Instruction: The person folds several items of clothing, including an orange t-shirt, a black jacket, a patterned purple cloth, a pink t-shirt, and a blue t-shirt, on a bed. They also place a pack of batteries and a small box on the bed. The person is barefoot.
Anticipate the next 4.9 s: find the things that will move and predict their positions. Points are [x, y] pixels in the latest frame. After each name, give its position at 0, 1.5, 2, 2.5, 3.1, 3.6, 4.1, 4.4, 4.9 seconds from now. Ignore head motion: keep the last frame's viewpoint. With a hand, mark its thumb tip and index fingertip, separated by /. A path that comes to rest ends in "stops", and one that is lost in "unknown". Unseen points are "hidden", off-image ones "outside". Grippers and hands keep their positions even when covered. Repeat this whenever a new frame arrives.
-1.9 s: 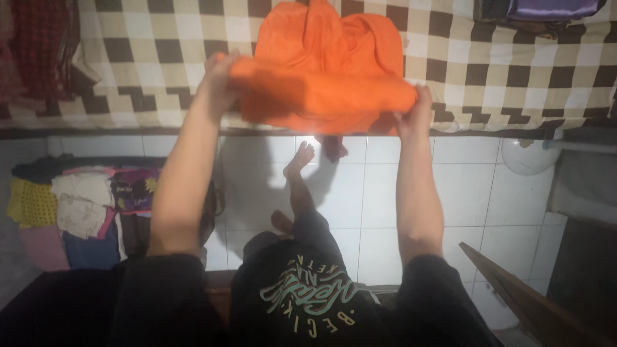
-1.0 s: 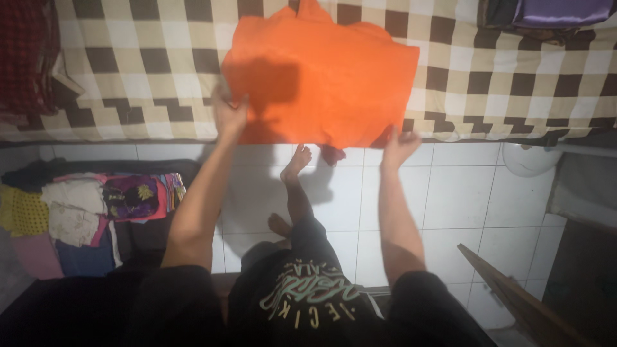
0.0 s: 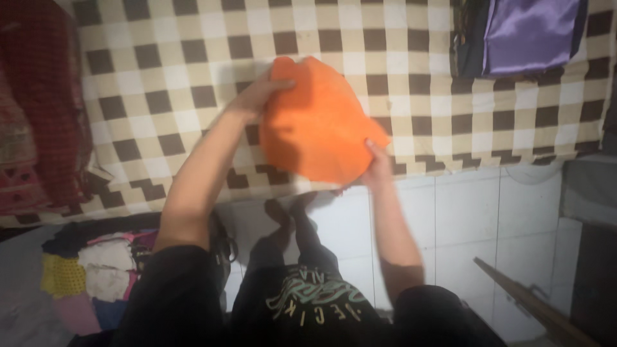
orange shirt: [318, 120] [309, 143] [317, 121] [319, 80] [326, 78] [309, 108] [306, 112] [303, 128] [303, 131]
left hand: [292, 83]/[297, 63] [256, 147]/[281, 149] [280, 105]/[286, 100] [281, 91]/[272, 63] [287, 81]/[286, 65] [258, 124]/[263, 115] [288, 101]/[283, 91] [279, 105]/[280, 92] [258, 139]/[247, 143]
right hand: [369, 140]/[363, 127] [361, 169]/[344, 153] [354, 132]/[352, 130] [357, 104]/[365, 85] [359, 84]/[362, 68] [360, 133]/[355, 126] [298, 84]/[311, 35] [298, 92]/[309, 85] [317, 116]/[323, 92]

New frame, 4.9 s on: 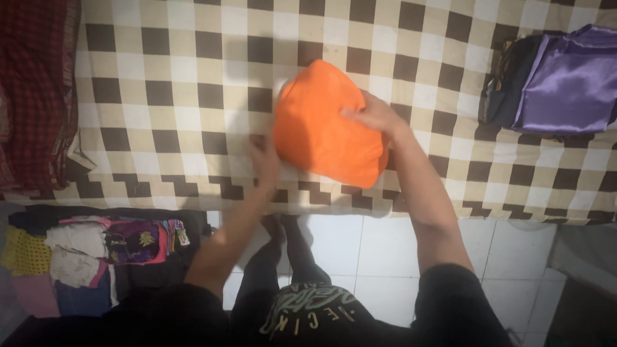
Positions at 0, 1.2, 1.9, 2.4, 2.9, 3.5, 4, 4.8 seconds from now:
orange shirt: [326, 125] [311, 113] [308, 133] [313, 129] [387, 140] [574, 136] [556, 141] [560, 144]
left hand: [270, 131]/[257, 134] [310, 142]/[308, 146] [280, 134]/[248, 128] [277, 136]/[281, 130] [355, 146]/[354, 138] [544, 136]/[534, 123] [532, 147]/[544, 127] [552, 162]/[556, 133]
right hand: [341, 112]/[348, 89] [312, 83]/[328, 50] [346, 129]/[356, 122] [348, 145]/[351, 130] [429, 159]/[417, 143] [612, 161]/[595, 143] [577, 154]/[613, 137] [562, 140]/[594, 122]

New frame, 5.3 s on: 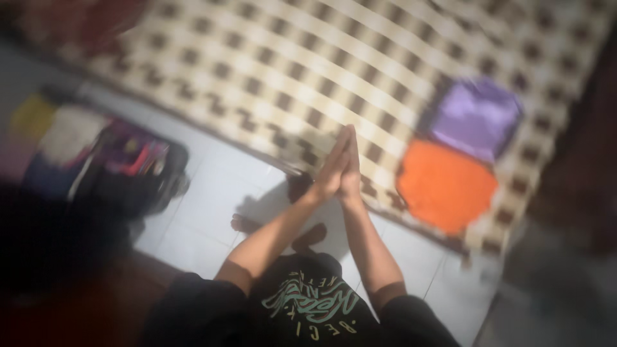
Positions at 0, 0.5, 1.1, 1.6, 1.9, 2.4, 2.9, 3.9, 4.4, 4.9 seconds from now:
black jacket: [111, 193] [111, 193] [111, 193] [111, 193] [111, 193] [111, 193] [89, 237] outside outside outside
left hand: [347, 154]/[347, 131] [106, 289]/[80, 254] outside [1, 305]/[7, 291] [51, 267]/[52, 260] [82, 259]/[82, 255] [93, 256]/[93, 253] outside/[15, 321] outside outside
right hand: [347, 152]/[354, 132] [88, 291]/[82, 233] outside [12, 298]/[11, 294] [81, 257]/[84, 256] [110, 240]/[104, 227] [120, 233]/[117, 229] [30, 341]/outside outside outside

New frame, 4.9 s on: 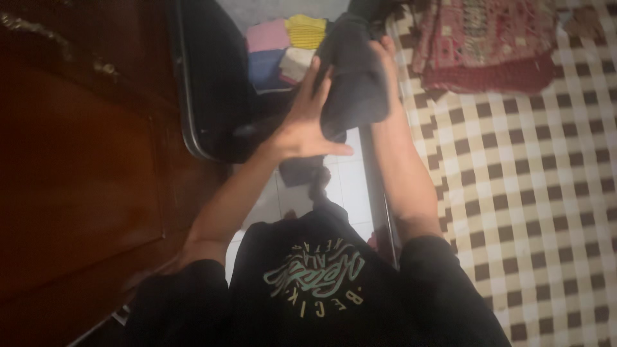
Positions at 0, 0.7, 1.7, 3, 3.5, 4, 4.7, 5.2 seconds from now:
black jacket: [349, 85] [348, 42] [614, 201] hidden outside [555, 227] [507, 225] [481, 221]
left hand: [345, 143]/[326, 68] [374, 21]/outside [591, 131]/[591, 119] unknown
right hand: [361, 39]/[364, 26] [334, 135]/[389, 76] outside unknown

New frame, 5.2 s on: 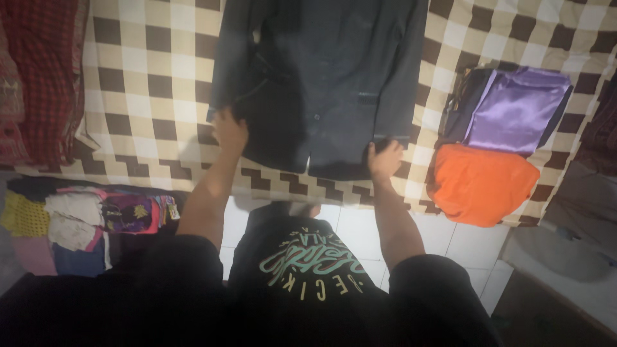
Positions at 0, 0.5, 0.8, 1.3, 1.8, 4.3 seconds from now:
black jacket: [316, 77] [302, 88] [308, 89] [324, 67] [324, 57] [334, 56]
left hand: [244, 121]/[228, 110] [233, 134]/[226, 125] [236, 144]/[223, 136] [309, 95]/[295, 60] [342, 85]/[344, 47] unknown
right hand: [372, 143]/[392, 141] [369, 153]/[380, 152] [369, 166]/[378, 161] [371, 130]/[398, 116] [455, 89]/[451, 92] [349, 101]/[348, 98]

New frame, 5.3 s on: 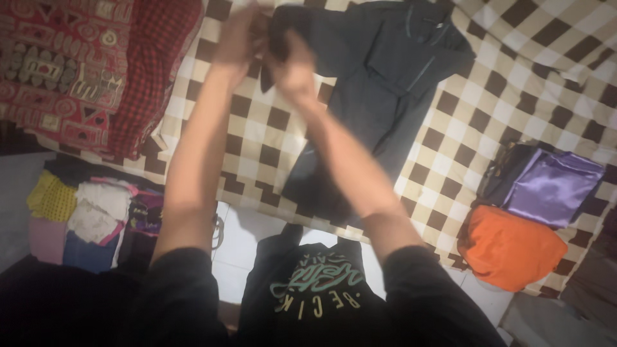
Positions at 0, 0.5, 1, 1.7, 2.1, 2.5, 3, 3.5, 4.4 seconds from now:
black jacket: [381, 96] [372, 124] [382, 130] [367, 131] [368, 131] [372, 128] [377, 108] [376, 112] [365, 120]
left hand: [250, 17]/[262, 19] [324, 160]/[319, 141] [351, 185]/[352, 177] [325, 180]/[320, 174] [320, 179]/[315, 170] [322, 161]/[329, 163] [331, 97]/[324, 103] [332, 131]/[320, 125] [322, 121]/[311, 110]

